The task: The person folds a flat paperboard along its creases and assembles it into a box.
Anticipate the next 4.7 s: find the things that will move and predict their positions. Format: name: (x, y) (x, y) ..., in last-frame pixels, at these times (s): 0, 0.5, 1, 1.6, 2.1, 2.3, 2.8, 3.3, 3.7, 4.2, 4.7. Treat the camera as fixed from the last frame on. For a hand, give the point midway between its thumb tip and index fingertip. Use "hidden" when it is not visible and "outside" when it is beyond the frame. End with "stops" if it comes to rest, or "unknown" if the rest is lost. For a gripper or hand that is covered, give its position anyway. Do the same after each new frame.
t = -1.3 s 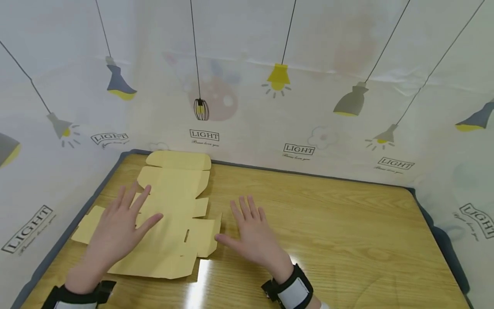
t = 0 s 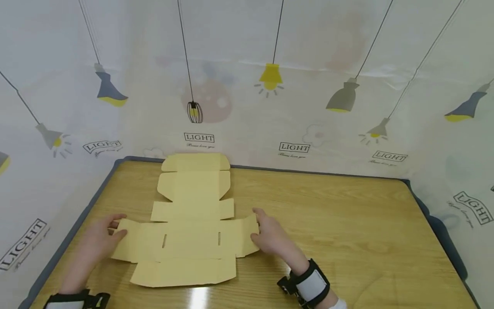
yellow paperboard box blank: (193, 220) (242, 218) (265, 221) (268, 224) (268, 229) (266, 229) (265, 228) (267, 230) (269, 230) (275, 227) (271, 226)
left hand: (133, 218) (184, 216) (206, 219) (210, 217) (207, 211) (208, 211) (204, 207) (208, 194) (211, 191) (207, 213) (205, 244)
right hand: (254, 217) (303, 219) (325, 225) (329, 220) (323, 204) (319, 197) (313, 187) (337, 225) (323, 251) (332, 220) (322, 204)

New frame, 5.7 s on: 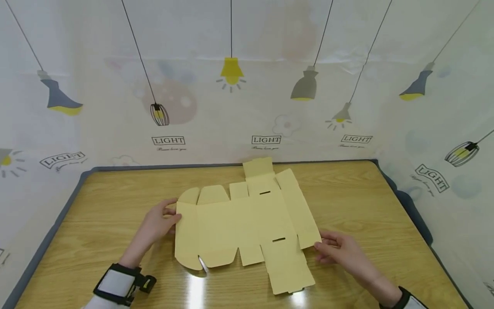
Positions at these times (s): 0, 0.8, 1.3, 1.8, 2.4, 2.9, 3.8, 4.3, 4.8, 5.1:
yellow paperboard box blank: (249, 220) (243, 222) (247, 227) (245, 227) (250, 224) (253, 228) stops
left hand: (183, 204) (185, 234) (191, 243) (198, 209) (220, 200) (220, 224) (218, 228) (255, 233) (266, 248) (264, 253)
right hand: (313, 233) (306, 197) (303, 186) (322, 218) (318, 225) (312, 200) stops

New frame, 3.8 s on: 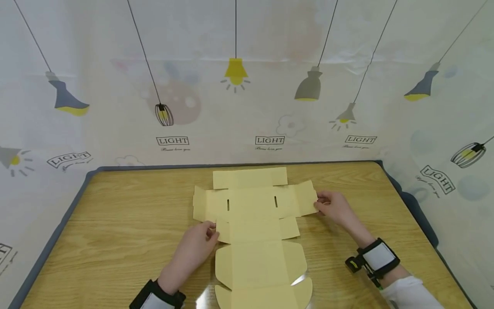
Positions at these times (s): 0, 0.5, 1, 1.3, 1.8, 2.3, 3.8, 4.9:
left hand: (221, 228) (259, 234) (270, 248) (268, 254) unknown
right hand: (311, 197) (313, 198) (312, 198) (313, 198) (311, 187) (286, 179) (271, 174) (279, 191)

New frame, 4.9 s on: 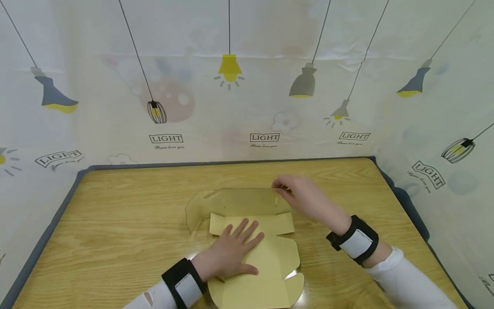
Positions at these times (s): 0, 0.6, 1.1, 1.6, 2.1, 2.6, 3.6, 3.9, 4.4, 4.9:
right hand: (274, 189) (274, 200) (272, 204) (272, 203) (272, 204) (273, 205) (270, 210) (268, 214) stops

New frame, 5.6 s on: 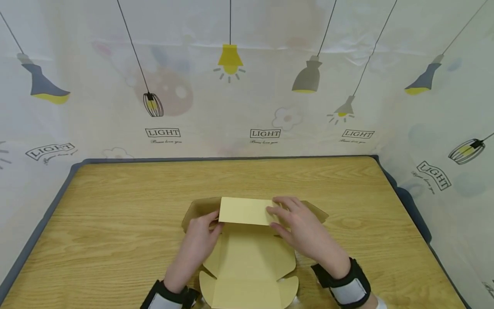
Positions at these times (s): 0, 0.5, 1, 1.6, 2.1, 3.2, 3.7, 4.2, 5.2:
left hand: (225, 214) (225, 218) (225, 218) (220, 208) (207, 203) (210, 222) stops

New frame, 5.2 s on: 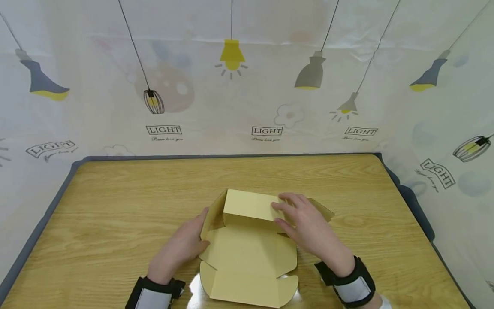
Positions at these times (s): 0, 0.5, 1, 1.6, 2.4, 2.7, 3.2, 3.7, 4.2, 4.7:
left hand: (210, 220) (222, 223) (225, 216) (231, 207) (234, 204) (235, 204) (233, 204) (232, 204) (232, 205) (232, 211)

